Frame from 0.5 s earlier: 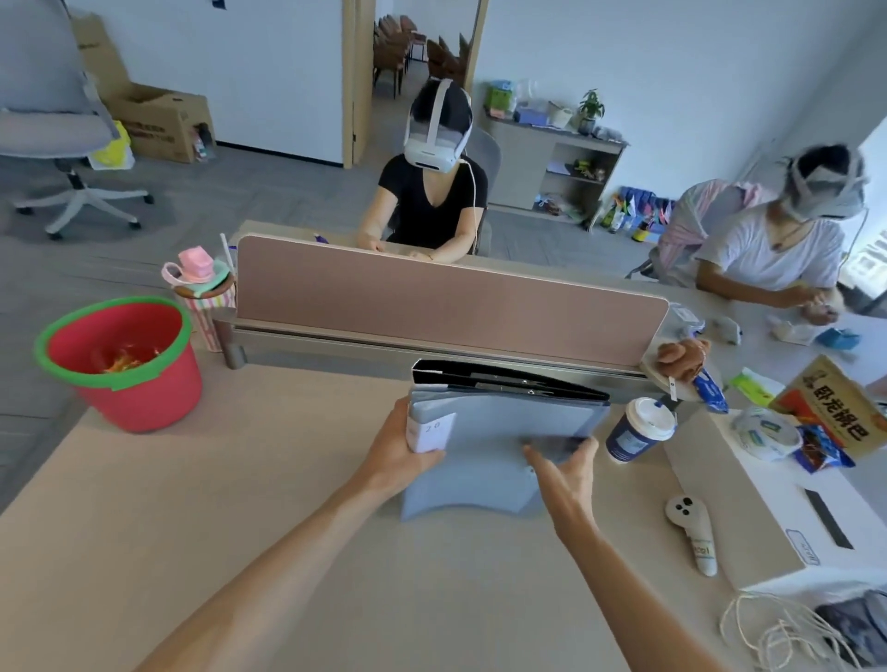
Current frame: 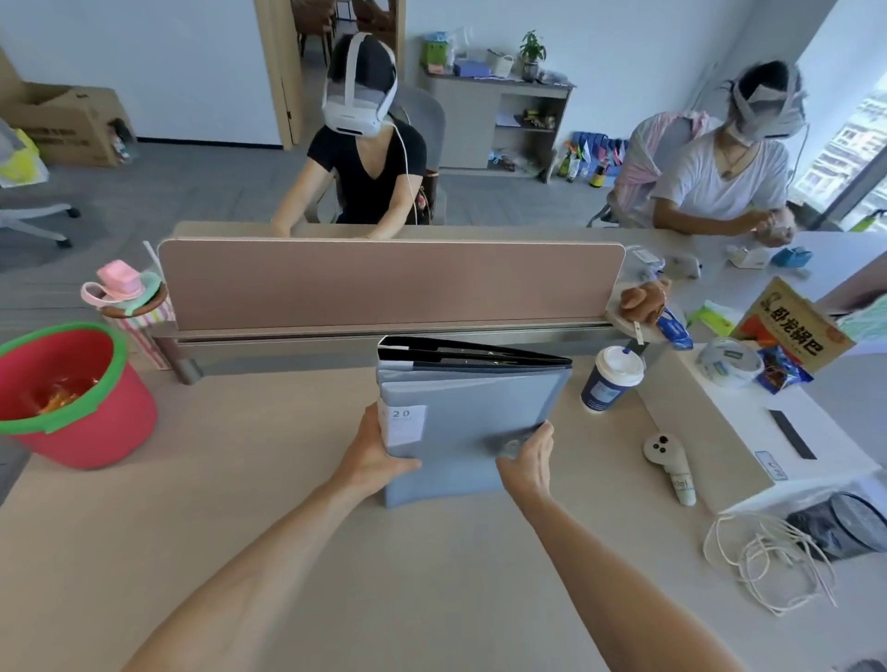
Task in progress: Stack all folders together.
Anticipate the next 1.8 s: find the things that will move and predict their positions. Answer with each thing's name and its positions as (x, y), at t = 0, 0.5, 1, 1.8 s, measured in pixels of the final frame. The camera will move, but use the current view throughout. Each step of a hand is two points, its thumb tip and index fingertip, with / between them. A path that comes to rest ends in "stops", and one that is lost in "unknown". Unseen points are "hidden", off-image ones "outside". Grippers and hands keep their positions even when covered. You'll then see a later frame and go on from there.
stack of grey and black folders: (468, 423) (533, 438) (541, 443) (552, 439)
left hand: (413, 466)/(408, 416) (510, 445)/(469, 425) (520, 434)/(490, 436) (534, 431)/(494, 430)
right hand: (508, 461)/(526, 436) (570, 447)/(591, 425) (576, 453)/(586, 443) (584, 444)/(599, 440)

